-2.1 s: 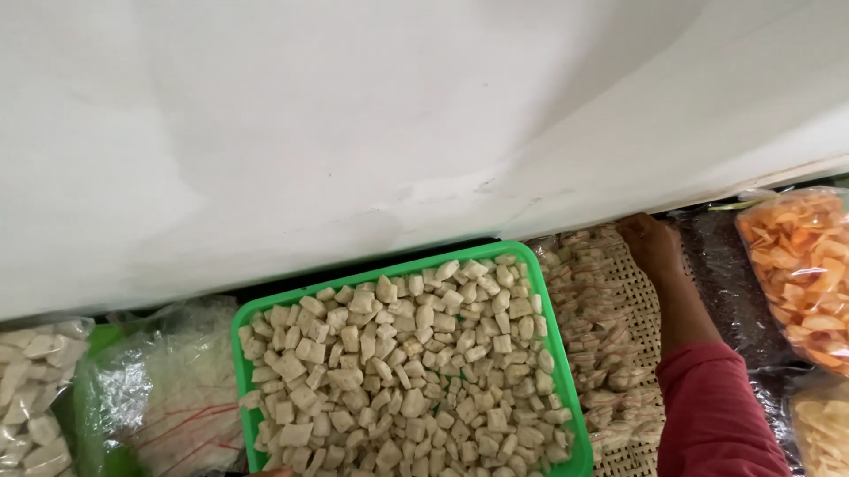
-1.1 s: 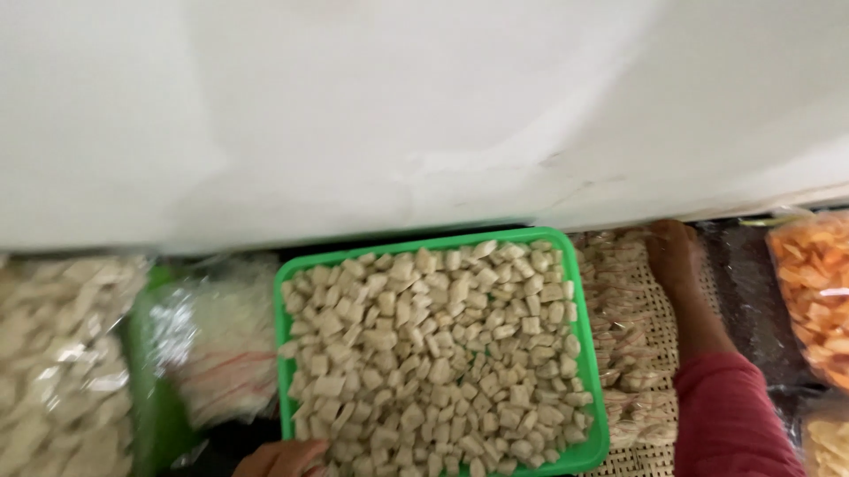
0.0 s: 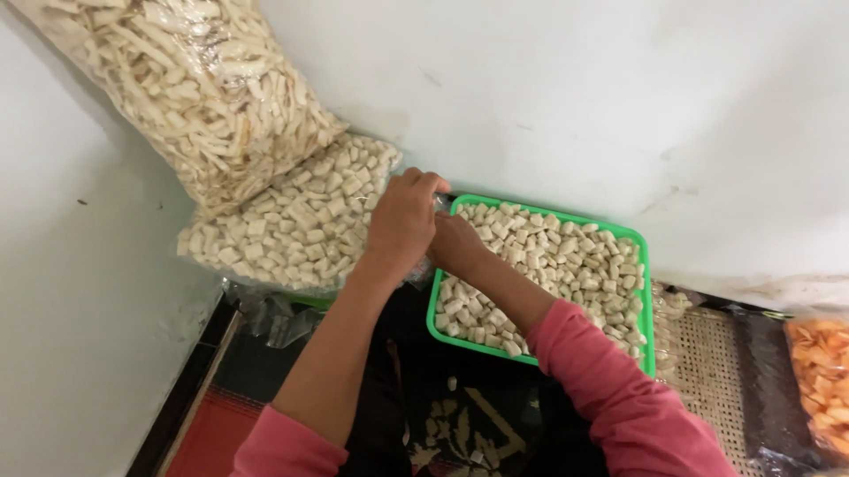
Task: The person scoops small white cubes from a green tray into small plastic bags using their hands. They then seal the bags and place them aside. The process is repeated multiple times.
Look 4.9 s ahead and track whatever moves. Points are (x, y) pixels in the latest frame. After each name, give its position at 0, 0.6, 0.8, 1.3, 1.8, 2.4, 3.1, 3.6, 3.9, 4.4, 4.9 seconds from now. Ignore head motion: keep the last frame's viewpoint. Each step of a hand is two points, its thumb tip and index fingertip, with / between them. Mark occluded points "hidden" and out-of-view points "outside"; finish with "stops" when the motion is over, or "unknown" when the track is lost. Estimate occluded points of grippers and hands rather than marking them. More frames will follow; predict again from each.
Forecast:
small clear zip bag with red seal: hidden (413, 216) (420, 216) (471, 241) (513, 247) (522, 257) (526, 283) (536, 278) (531, 289) (497, 231) (486, 233)
left hand: (430, 201)/(442, 193) (398, 221)/(410, 203) (407, 210)/(402, 167) (467, 226)/(468, 219) (504, 255)/(478, 241) (517, 251)/(510, 232) (523, 282)/(520, 261) (523, 271)/(541, 247) (519, 282)/(517, 273) (477, 231)/(473, 230) (468, 222)/(473, 221)
right hand: (423, 246)/(427, 239) (414, 229)/(414, 228) (431, 202)/(423, 202) (491, 225)/(473, 210) (550, 242)/(536, 230) (529, 246)/(513, 231) (521, 266)/(514, 270) (544, 266)/(533, 268) (534, 274)/(524, 278) (540, 241)/(526, 214) (485, 283)/(465, 272)

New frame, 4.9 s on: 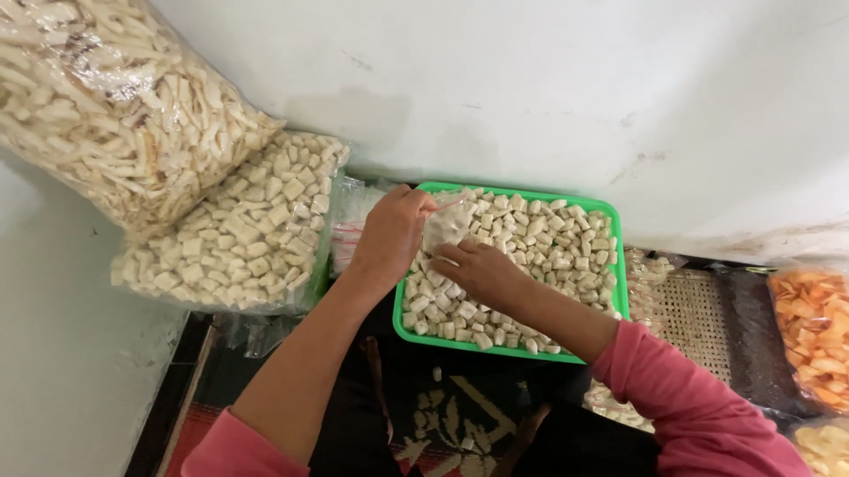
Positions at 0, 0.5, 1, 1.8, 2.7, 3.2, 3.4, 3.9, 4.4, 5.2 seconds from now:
small clear zip bag with red seal: (447, 223) (449, 231) (467, 247) (462, 262) (461, 250) (462, 252) (464, 253) (465, 266) (468, 262) (475, 271)
left hand: (427, 213)/(432, 212) (434, 224)/(437, 225) (449, 238)/(454, 242) (465, 242)/(469, 251) (446, 233)/(451, 237) (444, 236)/(450, 241) (449, 242)/(453, 243) (458, 253)/(460, 254) (456, 249)/(456, 250) (470, 257)/(470, 258)
right hand: (456, 274)/(434, 265) (477, 277)/(462, 271) (506, 231)/(502, 205) (479, 268)/(477, 257) (497, 268)/(486, 248) (504, 242)/(493, 230) (506, 226)/(503, 210) (481, 247)/(481, 241) (491, 258)/(481, 242) (493, 264)/(483, 268)

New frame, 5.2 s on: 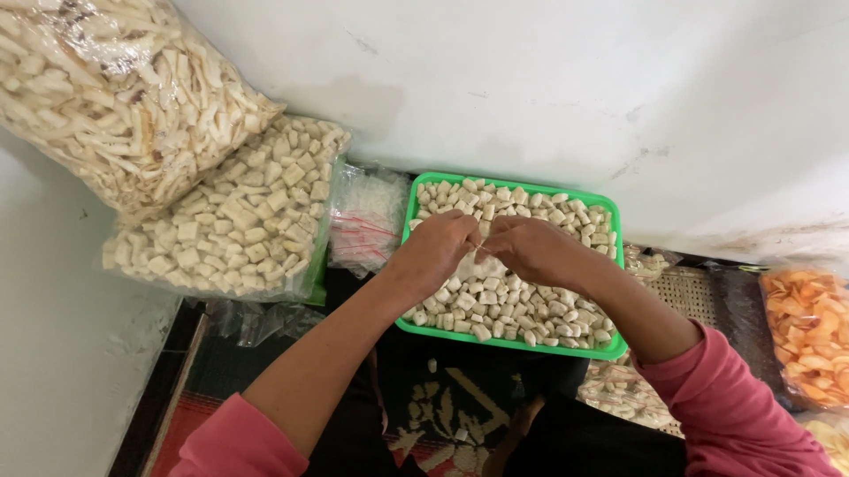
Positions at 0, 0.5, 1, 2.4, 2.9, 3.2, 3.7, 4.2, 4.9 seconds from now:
left hand: (471, 249)/(471, 249) (460, 249)/(460, 249) (455, 247)/(455, 247) (458, 252)/(460, 252) (456, 248)/(456, 247) (455, 245)/(455, 244) (454, 245)/(455, 245) (458, 249)/(457, 247) (461, 250)/(459, 248)
right hand: (493, 256)/(483, 260) (519, 250)/(505, 233) (527, 287)/(520, 272) (510, 250)/(474, 254) (550, 213)/(526, 211) (554, 228)/(538, 212) (532, 242)/(531, 238) (488, 240)/(479, 230) (506, 245)/(477, 249)

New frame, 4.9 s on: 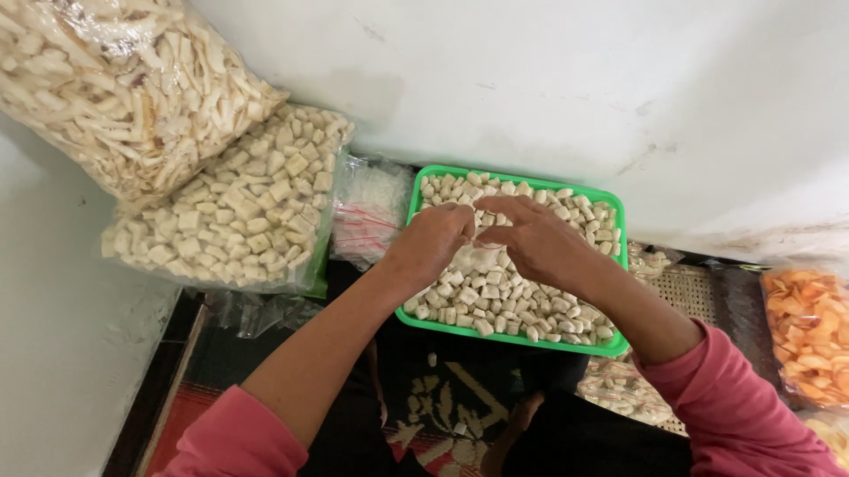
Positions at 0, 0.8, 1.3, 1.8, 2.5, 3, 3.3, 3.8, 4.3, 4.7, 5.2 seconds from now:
left hand: (465, 244)/(464, 242) (462, 241)/(461, 240) (463, 244)/(462, 241) (465, 243)/(464, 241) (459, 238)/(462, 238) (463, 236)/(462, 236) (461, 239)/(461, 239) (464, 245)/(465, 242) (469, 252)/(471, 248) (477, 259)/(479, 256) (472, 250)/(472, 248)
right hand: (511, 239)/(481, 244) (537, 246)/(529, 234) (496, 234)/(487, 219) (508, 235)/(487, 236) (561, 242)/(551, 236) (542, 238)/(537, 227) (507, 225)/(492, 218) (502, 230)/(498, 226) (491, 250)/(494, 247) (488, 254)/(489, 236) (531, 238)/(530, 226)

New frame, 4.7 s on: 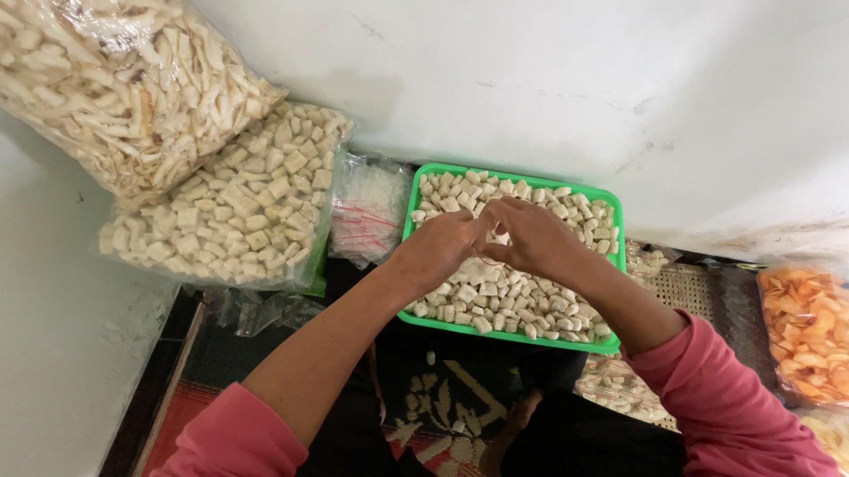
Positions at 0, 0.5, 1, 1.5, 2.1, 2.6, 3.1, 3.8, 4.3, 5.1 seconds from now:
small clear zip bag with red seal: (479, 268) (487, 248) (486, 249) (485, 250) (481, 262) (486, 261) (485, 252) (483, 254) (481, 262) (486, 251)
right hand: (485, 252)/(486, 234) (528, 236)/(527, 225) (548, 253)/(542, 246) (510, 228)/(500, 222) (504, 234)/(488, 241) (521, 243)/(495, 248) (544, 236)/(537, 234) (524, 222)/(520, 214) (490, 246)/(486, 239) (548, 244)/(545, 245)

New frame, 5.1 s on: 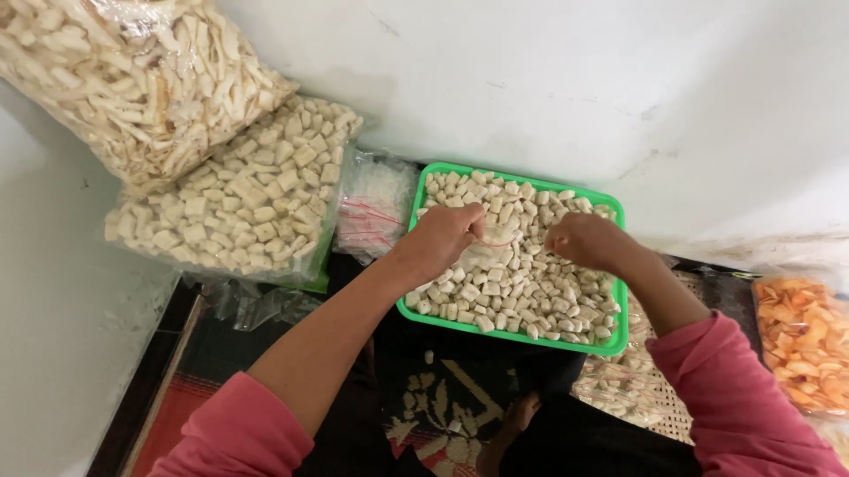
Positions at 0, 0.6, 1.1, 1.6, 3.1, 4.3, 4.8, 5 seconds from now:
small clear zip bag with red seal: (491, 250) (491, 252) (491, 252) (490, 261) (500, 260) (699, 279) (682, 286) (667, 286)
left hand: (472, 246)/(476, 242) (474, 245)/(475, 240) (473, 245)/(477, 241) (478, 248)/(481, 246) (494, 240)/(498, 242) (489, 231)/(498, 223) (453, 224)/(460, 219) (441, 223)/(448, 217)
right hand: (550, 247)/(548, 247) (544, 275)/(549, 268) (546, 225)/(541, 211) (505, 242)/(507, 236) (510, 246)/(510, 238) (725, 270)/(722, 273) (706, 289)/(699, 291) (689, 290)/(679, 291)

